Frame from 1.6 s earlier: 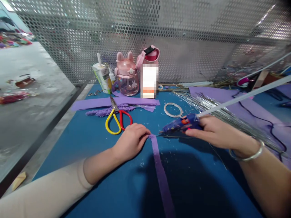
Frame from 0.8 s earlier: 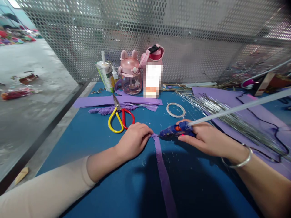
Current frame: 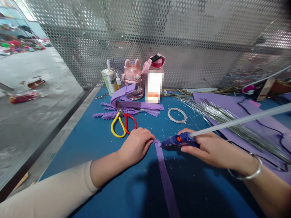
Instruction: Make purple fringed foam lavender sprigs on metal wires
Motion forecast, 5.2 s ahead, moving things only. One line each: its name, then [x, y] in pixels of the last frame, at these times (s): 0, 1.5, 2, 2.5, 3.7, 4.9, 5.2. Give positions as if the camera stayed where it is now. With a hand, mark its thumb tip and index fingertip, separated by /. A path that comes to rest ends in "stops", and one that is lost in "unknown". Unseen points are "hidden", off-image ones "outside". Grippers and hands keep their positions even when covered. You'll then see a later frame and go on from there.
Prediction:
blue hot glue gun: [179, 141] [184, 114] [185, 116] stops
purple fringed foam strip on metal wire: [160, 156] [162, 155] [161, 146] [164, 155] [160, 152] [158, 145] [158, 147]
left hand: [154, 140]/[157, 142] [152, 145]/[161, 140] [152, 138]/[160, 141] [158, 147]/[158, 155] [152, 140]/[160, 150] [151, 134]/[158, 134] [151, 131]/[159, 135]
right hand: [183, 148]/[184, 147] [194, 120]/[184, 106] [249, 108]/[242, 105] [162, 147]/[161, 145] [163, 148]/[160, 151] [170, 135]/[177, 152] [163, 141]/[176, 146]

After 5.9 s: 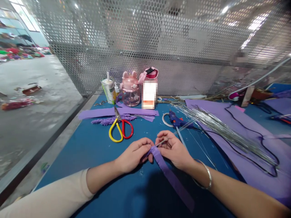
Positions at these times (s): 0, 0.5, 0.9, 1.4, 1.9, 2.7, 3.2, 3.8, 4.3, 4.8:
purple fringed foam strip on metal wire: [157, 155] [159, 157] [160, 158] [158, 155] [160, 149] [159, 150] [156, 155] [157, 157] [158, 153] [161, 151]
left hand: [152, 144]/[155, 151] [155, 147]/[153, 150] [154, 151]/[153, 153] [151, 147]/[156, 144] [153, 144]/[155, 144] [148, 147]/[153, 142] [150, 141]/[153, 147] [155, 151]/[153, 160] [147, 138]/[149, 132] [149, 143]/[151, 136]
right hand: [156, 149]/[159, 137] [159, 151]/[163, 139] [160, 151]/[165, 139] [158, 155]/[161, 135] [160, 142]/[157, 144] [158, 144]/[156, 144] [158, 143]/[158, 145] [158, 145]/[158, 145] [160, 140]/[158, 140] [164, 137]/[162, 138]

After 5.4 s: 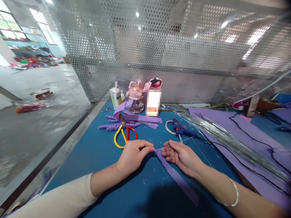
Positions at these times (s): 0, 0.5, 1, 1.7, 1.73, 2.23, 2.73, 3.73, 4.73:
blue hot glue gun: [180, 129] [180, 129] [180, 129] [180, 128] [180, 128] [184, 124] [183, 132] [178, 156] [178, 159]
purple fringed foam strip on metal wire: [161, 157] [166, 161] [160, 169] [158, 167] [158, 167] [158, 167] [159, 171] [160, 165] [161, 167]
left hand: [152, 147]/[154, 149] [153, 147]/[157, 149] [151, 147]/[152, 148] [154, 152]/[155, 152] [154, 152]/[155, 152] [155, 157]/[157, 156] [155, 158]/[159, 156] [151, 154]/[156, 148] [151, 154]/[158, 151]
right hand: [168, 141]/[166, 146] [180, 161]/[172, 152] [194, 126]/[192, 125] [185, 135]/[183, 126] [185, 134]/[183, 126] [183, 130]/[184, 126] unknown

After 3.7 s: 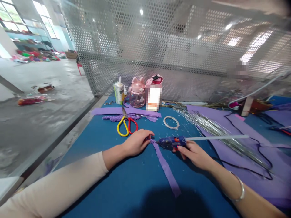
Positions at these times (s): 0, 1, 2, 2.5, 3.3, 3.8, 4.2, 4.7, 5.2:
blue hot glue gun: [174, 143] [173, 145] [174, 147] [176, 149] [178, 122] [174, 123] stops
purple fringed foam strip on metal wire: [157, 150] [158, 152] [158, 151] [157, 150] [156, 158] [164, 150] [162, 150] [163, 153] [163, 154]
left hand: [150, 141]/[154, 137] [150, 141]/[156, 139] [150, 141]/[156, 138] [150, 141]/[156, 138] [149, 148]/[153, 150] [158, 138]/[165, 148] [156, 142]/[157, 150] [157, 147]/[160, 149] [158, 149]/[159, 151]
right hand: [177, 146]/[176, 152] [177, 150]/[177, 154] [178, 152]/[174, 152] [181, 156]/[176, 151] [183, 127]/[178, 118] [176, 131]/[176, 128] [160, 144]/[160, 144] [160, 147]/[161, 145] [159, 147]/[160, 148]

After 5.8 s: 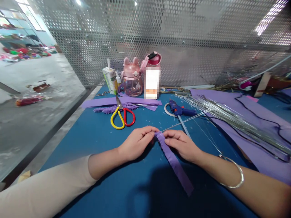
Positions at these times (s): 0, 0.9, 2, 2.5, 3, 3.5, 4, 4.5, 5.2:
left hand: [154, 132]/[161, 135] [155, 138]/[159, 136] [157, 139]/[160, 138] [157, 142]/[159, 140] [152, 138]/[156, 132] [155, 136]/[159, 136] [155, 140]/[157, 143] [147, 122]/[149, 123] [147, 139]/[156, 132]
right hand: [164, 141]/[160, 142] [161, 141]/[159, 141] [161, 141]/[162, 138] [161, 141]/[164, 140] [164, 143]/[165, 130] [162, 133]/[164, 137] [161, 135]/[164, 139] [158, 163]/[175, 166] [188, 113]/[184, 106]

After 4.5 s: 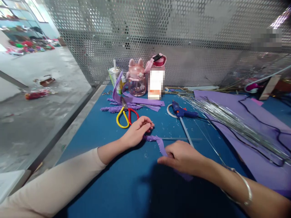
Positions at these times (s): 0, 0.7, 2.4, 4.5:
blue hot glue gun: [180, 111] [179, 110] [186, 115] [181, 129]
left hand: [150, 124]/[152, 124] [149, 139]/[158, 133] [148, 133]/[157, 129] [150, 135]/[157, 129]
right hand: [160, 161]/[175, 165] [190, 116]/[186, 109] [191, 119]/[198, 129] [188, 134]/[187, 135]

